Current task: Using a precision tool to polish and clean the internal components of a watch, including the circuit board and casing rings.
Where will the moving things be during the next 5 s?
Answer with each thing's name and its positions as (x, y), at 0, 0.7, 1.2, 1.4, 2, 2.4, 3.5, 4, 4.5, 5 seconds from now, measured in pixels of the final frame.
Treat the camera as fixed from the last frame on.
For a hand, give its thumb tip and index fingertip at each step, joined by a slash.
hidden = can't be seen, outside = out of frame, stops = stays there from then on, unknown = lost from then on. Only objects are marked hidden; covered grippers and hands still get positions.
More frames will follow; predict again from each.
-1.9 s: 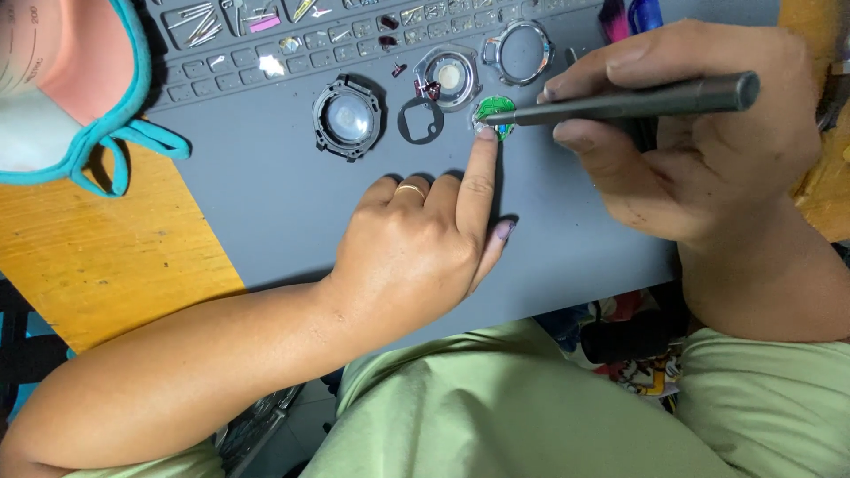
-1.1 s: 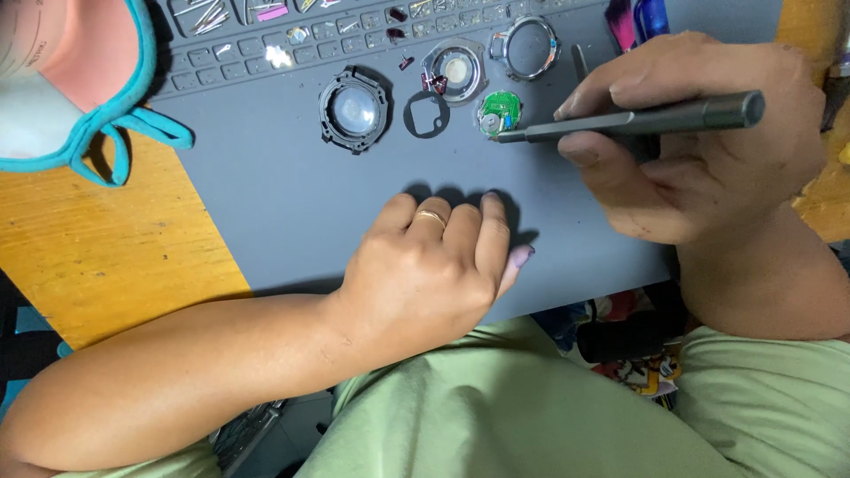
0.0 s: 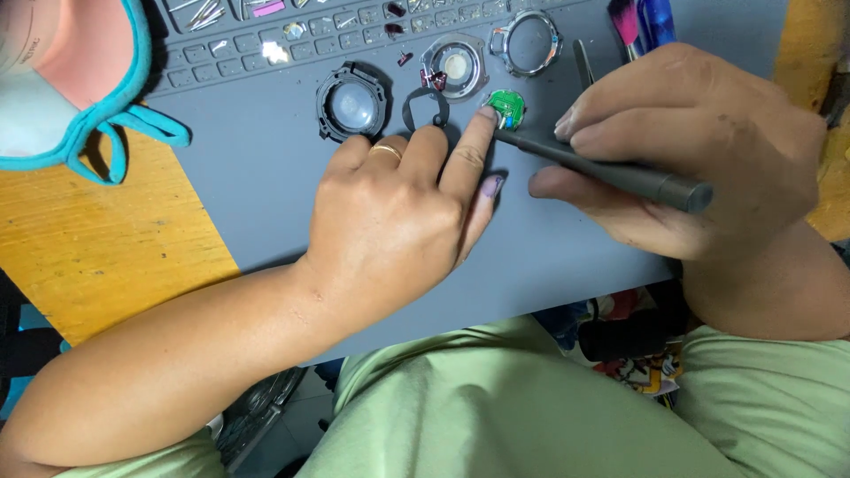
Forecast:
dark grey precision screwdriver: (606, 167) (605, 164) (611, 154) (612, 154) (601, 162) (616, 160) (602, 146) (637, 120) (639, 112) (631, 114)
left hand: (493, 178)/(489, 110) (484, 176)/(489, 111) (484, 177)/(489, 111) (483, 177)/(490, 110) (439, 175)/(496, 111) (442, 180)/(495, 114) (442, 184)/(493, 114) (434, 182)/(493, 112) (452, 164)/(487, 108) (466, 165)/(487, 109)
right hand: (534, 174)/(589, 137) (553, 181)/(567, 130) (557, 171)/(591, 116) (568, 136)/(583, 114) (555, 175)/(583, 130) (572, 161)/(588, 98) (545, 167)/(618, 71) (584, 149)/(589, 98) (586, 133)/(650, 78) (580, 133)/(646, 76)

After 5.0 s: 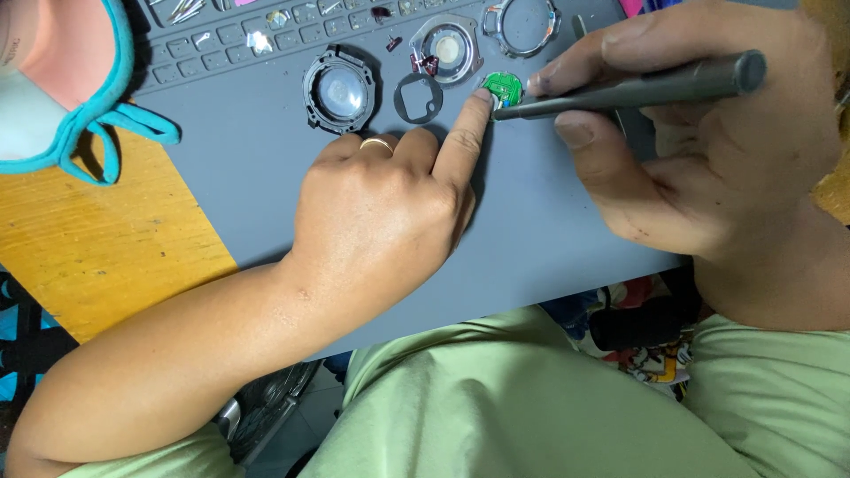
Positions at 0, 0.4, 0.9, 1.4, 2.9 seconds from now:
dark grey precision screwdriver: (628, 93) (613, 120) (596, 147) (608, 126) hidden
left hand: (460, 154)/(480, 94) (463, 156)/(480, 91) (461, 171)/(475, 92) (454, 179)/(472, 94) (473, 176)/(474, 114)
right hand: (575, 116)/(643, 51) (555, 137)/(628, 77) (532, 163)/(571, 120) (542, 149)/(584, 49) unknown

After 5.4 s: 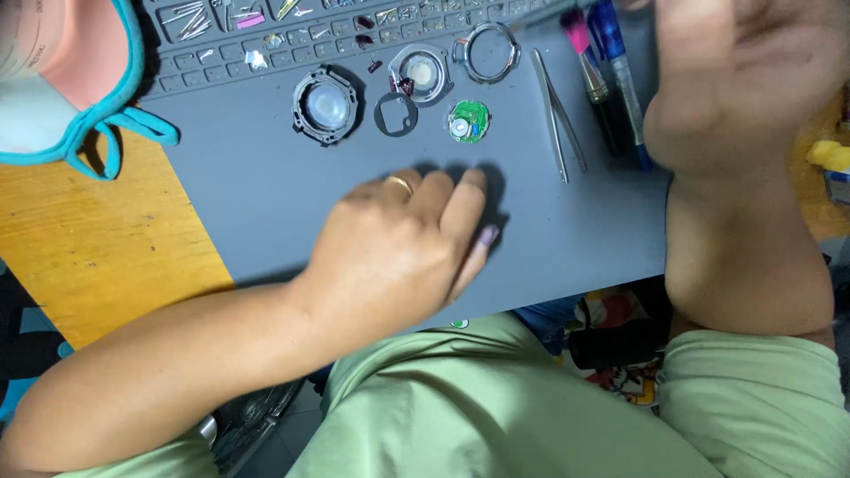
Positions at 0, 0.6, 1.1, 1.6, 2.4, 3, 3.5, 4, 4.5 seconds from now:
dark grey precision screwdriver: hidden (573, 80) (574, 90) (582, 102) (584, 100) (584, 109) (567, 157) (561, 125) (547, 138)
left hand: (486, 212)/(473, 159) (467, 205)/(465, 126) (468, 203)/(467, 127) (470, 204)/(470, 128) (469, 201)/(470, 127) (466, 200)/(468, 129) (460, 193)/(469, 126) stops

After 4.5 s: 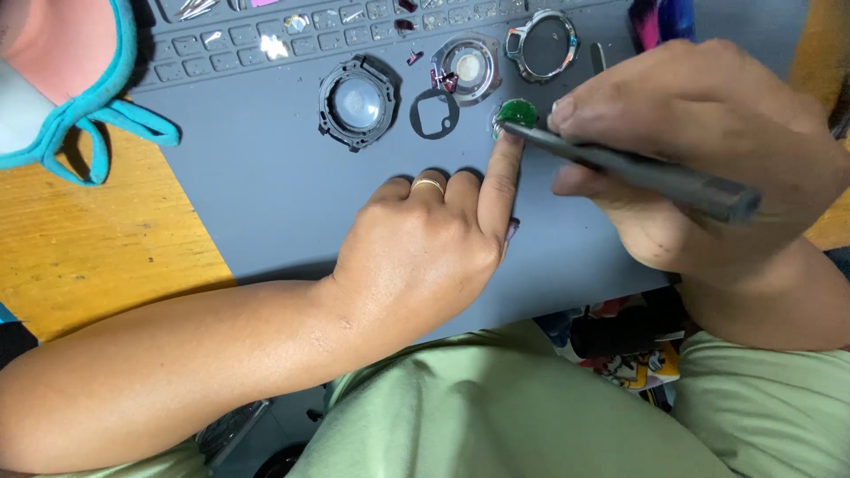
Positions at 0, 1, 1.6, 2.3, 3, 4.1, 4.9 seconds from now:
dark grey precision screwdriver: (630, 166) (642, 134) (650, 150) (639, 135) (634, 147) (644, 106) (645, 124)
left hand: (497, 203)/(510, 133) (501, 223)/(512, 137) (500, 224)/(512, 135) (494, 215)/(509, 136) (500, 234)/(505, 131) (481, 207)/(501, 130) (479, 205)/(498, 131)
right hand: (557, 165)/(592, 111) (573, 166)/(651, 64) (576, 160)/(625, 86) (608, 143)/(666, 30) (558, 163)/(594, 85) (560, 150)/(624, 38) (581, 133)/(632, 68)

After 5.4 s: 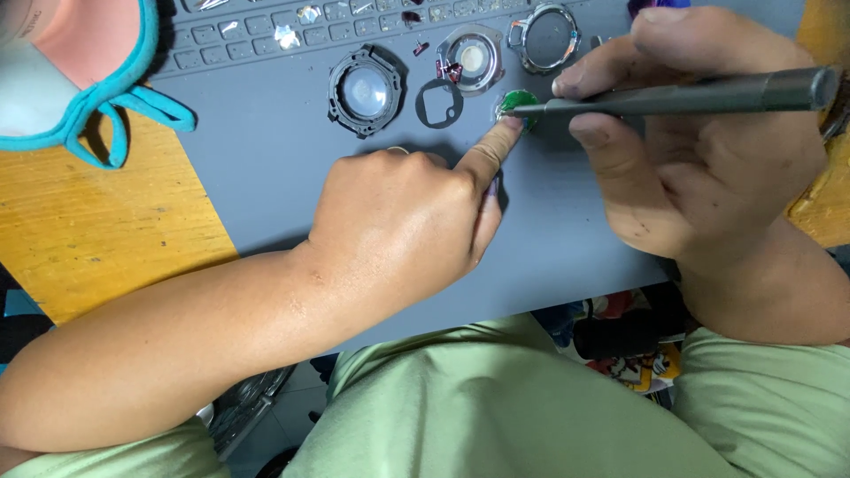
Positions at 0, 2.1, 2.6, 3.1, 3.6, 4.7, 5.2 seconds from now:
dark grey precision screwdriver: (669, 100) hidden hidden hidden outside (741, 50) (724, 36)
round green circuit board: (518, 109) (518, 109) (518, 109) (518, 109) (518, 109) hidden (534, 125)
left hand: (488, 188)/(509, 120) (538, 126)/outside (544, 127)/outside (543, 130)/outside (542, 189)/(526, 165) (520, 133)/(549, 82) (532, 128)/(532, 94)

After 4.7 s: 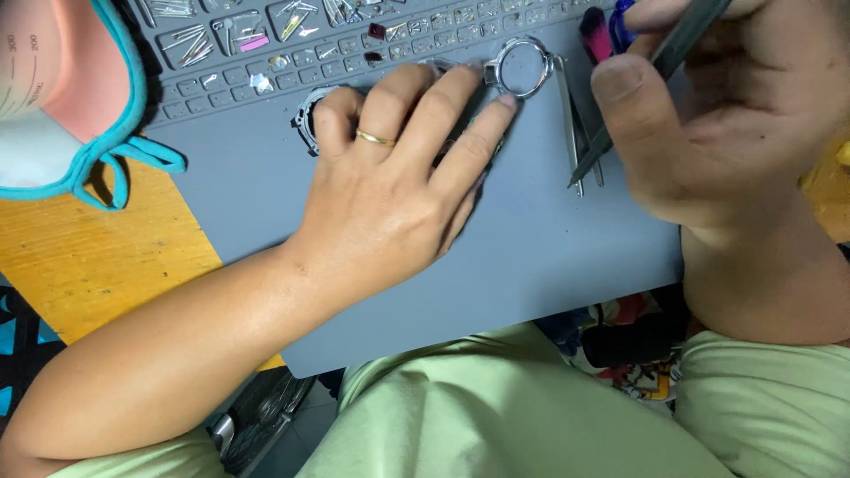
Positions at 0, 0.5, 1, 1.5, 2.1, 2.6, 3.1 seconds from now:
dark grey precision screwdriver: (660, 66) (642, 55) (652, 45) (656, 46) (643, 45) (632, 61) (654, 59)
round green circuit board: hidden (489, 148) (496, 221) (443, 123) (461, 106) (476, 92) (476, 92)
white watch module with teal square: hidden hidden (481, 139) (481, 139) (481, 139) (488, 136) (496, 130)
left hand: (467, 154)/(485, 107) (477, 149)/(471, 119) (485, 214)/(470, 205) (409, 130)/(410, 126) (467, 116)/(478, 65) (474, 148)/(465, 115) (484, 129)/(470, 126)
right hand: (617, 46)/(659, 18) (591, 46)/(613, 29) (598, 46)/(626, 29) (606, 55)/(630, 21) (597, 40)/(671, 76) (584, 63)/(616, 50) (611, 58)/(650, 43)

